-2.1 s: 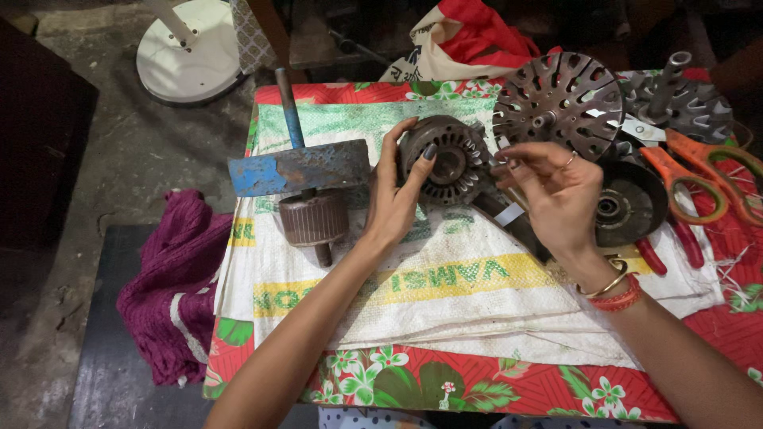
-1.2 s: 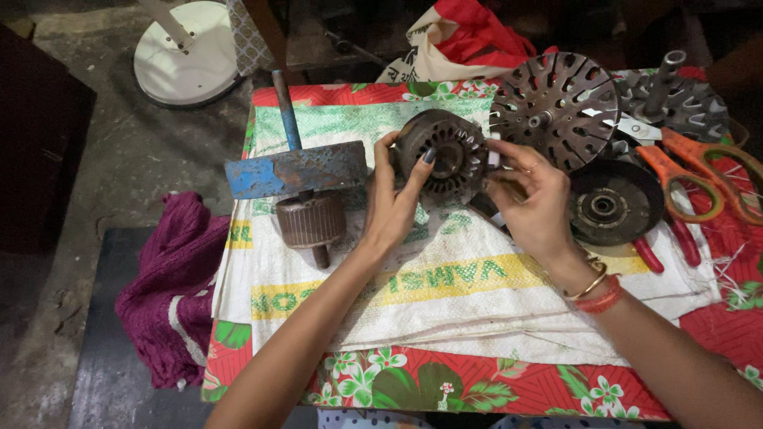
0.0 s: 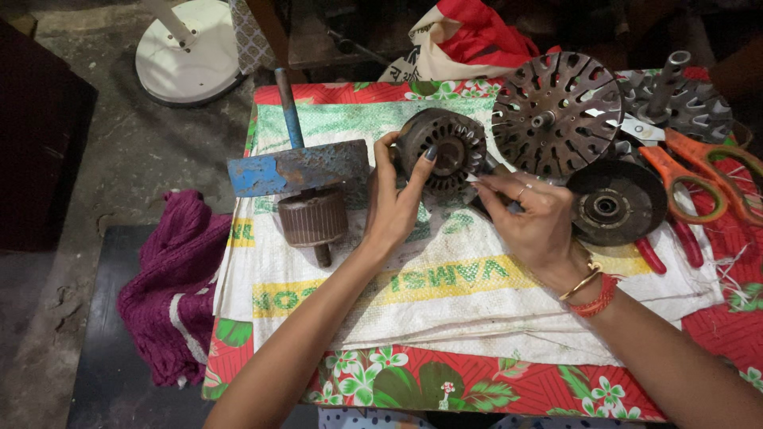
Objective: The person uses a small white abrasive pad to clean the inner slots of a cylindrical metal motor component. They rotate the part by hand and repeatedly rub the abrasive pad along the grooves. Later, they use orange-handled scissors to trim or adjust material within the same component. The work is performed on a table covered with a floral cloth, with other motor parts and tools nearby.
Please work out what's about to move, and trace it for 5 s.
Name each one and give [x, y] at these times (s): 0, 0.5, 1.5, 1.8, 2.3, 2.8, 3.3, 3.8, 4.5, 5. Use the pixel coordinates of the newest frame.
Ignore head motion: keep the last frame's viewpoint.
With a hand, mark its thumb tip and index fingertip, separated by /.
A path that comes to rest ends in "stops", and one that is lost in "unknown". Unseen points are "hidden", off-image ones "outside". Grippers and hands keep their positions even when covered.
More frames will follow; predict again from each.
small white strip: [507, 214] [507, 214] [507, 214] [507, 214] [507, 214] [507, 214] [503, 215] [474, 185] stops
left hand: [428, 156]/[404, 135] [427, 156]/[402, 134] [425, 158]/[403, 133] [425, 158]/[403, 134] [422, 160]/[404, 133] [426, 162]/[403, 139] [426, 158]/[389, 117] [459, 221]/[464, 167] [453, 203]/[466, 181] [438, 202]/[461, 180]
right hand: [480, 185]/[482, 174] [470, 184]/[471, 180] [466, 189]/[473, 176] [480, 185]/[496, 144] [473, 186]/[473, 146] [514, 158]/[504, 133] [509, 220]/[498, 208] [485, 187]/[474, 173] [481, 197]/[473, 173] [479, 191]/[473, 172]

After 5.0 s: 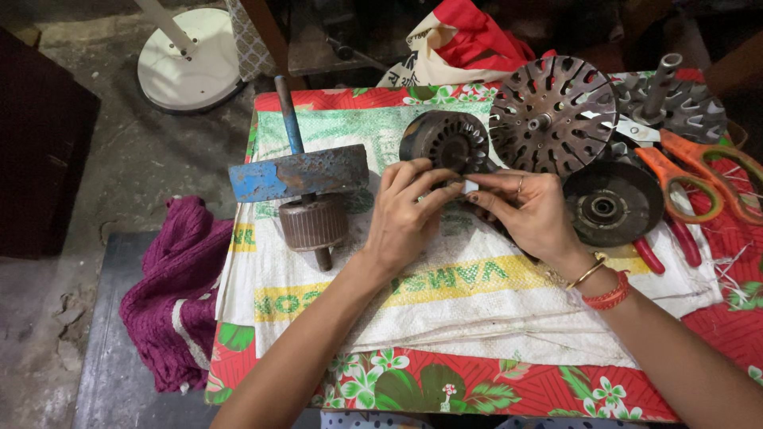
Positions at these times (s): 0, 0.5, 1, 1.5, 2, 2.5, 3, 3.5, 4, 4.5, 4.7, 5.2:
left hand: [435, 207]/[457, 185] [440, 206]/[458, 183] [441, 208]/[460, 180] [446, 215]/[467, 190] [449, 203]/[462, 188] [450, 206]/[463, 188] [446, 204]/[459, 174] [448, 206]/[448, 165] [453, 193]/[417, 127] stops
right hand: [476, 196]/[469, 177] [474, 202]/[465, 176] [477, 197]/[473, 186] [483, 193]/[475, 191] [476, 202]/[468, 184] [479, 198]/[471, 190] [479, 199]/[472, 194] [489, 186]/[490, 177] [481, 189]/[485, 178] [468, 189]/[475, 184] [465, 189]/[472, 184] [476, 190]/[478, 178]

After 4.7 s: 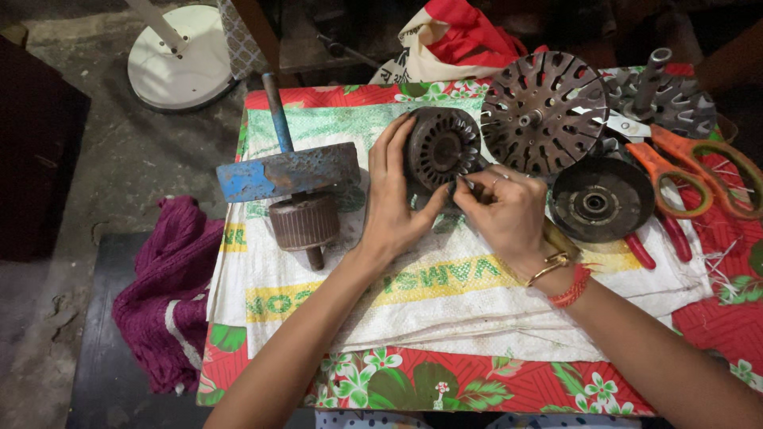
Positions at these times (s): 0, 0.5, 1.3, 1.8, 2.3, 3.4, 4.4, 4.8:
small white strip: [463, 179] [463, 178] [458, 179] [463, 170] [477, 166] [453, 171] hidden hidden
left hand: [445, 188]/[409, 117] [443, 191]/[407, 119] [442, 190]/[408, 120] [407, 333]/[372, 268] [231, 342]/[179, 321] [426, 150]/[413, 102] stops
right hand: [459, 185]/[466, 180] [469, 186]/[472, 174] [467, 181]/[464, 170] [470, 175]/[470, 165] [485, 172]/[484, 161] [460, 173]/[461, 165] [453, 199]/[475, 180] [482, 173]/[490, 166]

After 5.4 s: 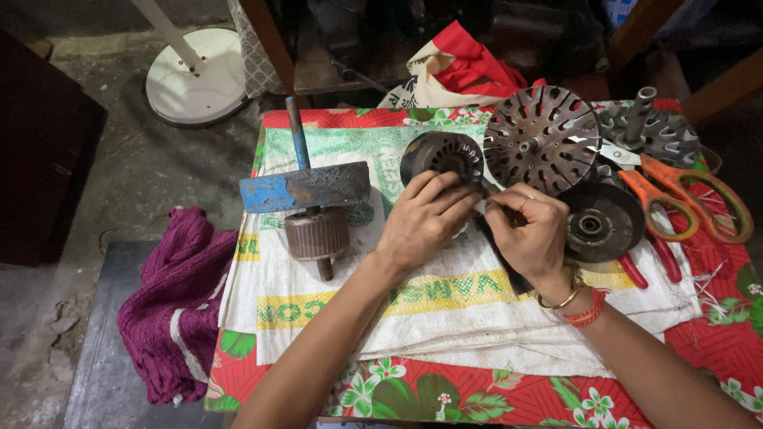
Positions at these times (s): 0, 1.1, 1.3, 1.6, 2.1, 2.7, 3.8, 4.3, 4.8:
small white strip: [482, 205] [479, 197] [478, 195] [477, 188] [472, 172] [471, 176] [464, 175] stops
left hand: [465, 218]/[476, 192] [453, 218]/[468, 186] [454, 214]/[468, 183] [449, 210]/[469, 176] [452, 200]/[465, 171] [448, 200]/[460, 182] [445, 187]/[453, 173] stops
right hand: [492, 201]/[494, 196] [483, 200]/[484, 188] [481, 205]/[483, 177] [486, 196]/[487, 184] [478, 179]/[472, 170] [476, 185]/[466, 169] [467, 187]/[460, 170] [468, 185]/[462, 176] [470, 184]/[461, 177]

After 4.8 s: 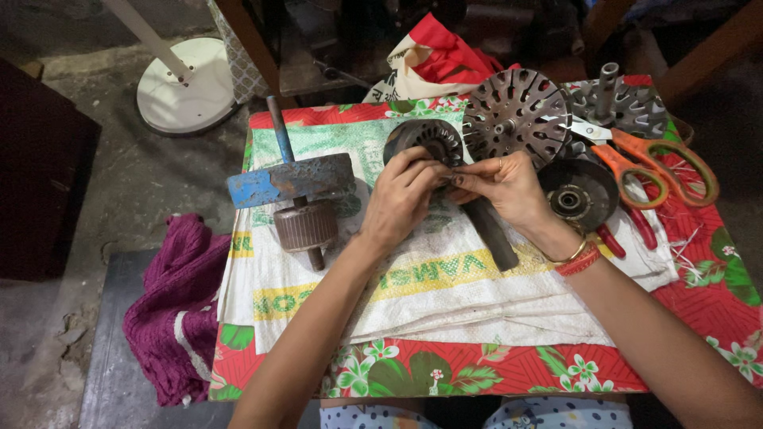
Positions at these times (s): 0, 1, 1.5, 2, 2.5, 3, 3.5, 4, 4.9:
small white strip: [451, 175] [451, 176] [451, 173] [453, 172] [445, 181] [442, 183] [446, 186] stops
left hand: [434, 182]/[443, 168] [430, 187]/[441, 165] [428, 186]/[441, 167] [422, 192]/[441, 166] [419, 176]/[419, 140] [414, 165]/[397, 122] [417, 168]/[392, 119] [420, 161]/[397, 123] [431, 166]/[422, 128]
right hand: [460, 179]/[451, 173] [460, 176]/[454, 174] [459, 177]/[453, 171] [461, 178]/[455, 169] [460, 182]/[459, 174] [452, 185]/[454, 178] [452, 191]/[455, 185] [447, 197]/[448, 190] [449, 194]/[456, 184]

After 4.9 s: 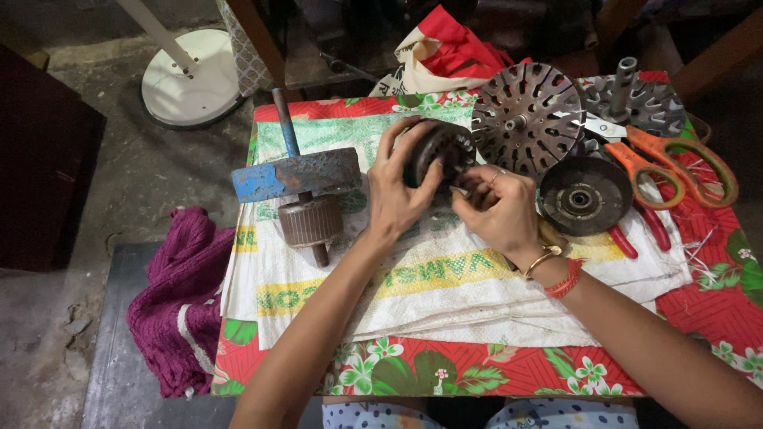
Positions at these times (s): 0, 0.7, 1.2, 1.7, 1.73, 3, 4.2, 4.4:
left hand: [438, 163]/[429, 124] [425, 157]/[420, 121] [424, 156]/[419, 120] stops

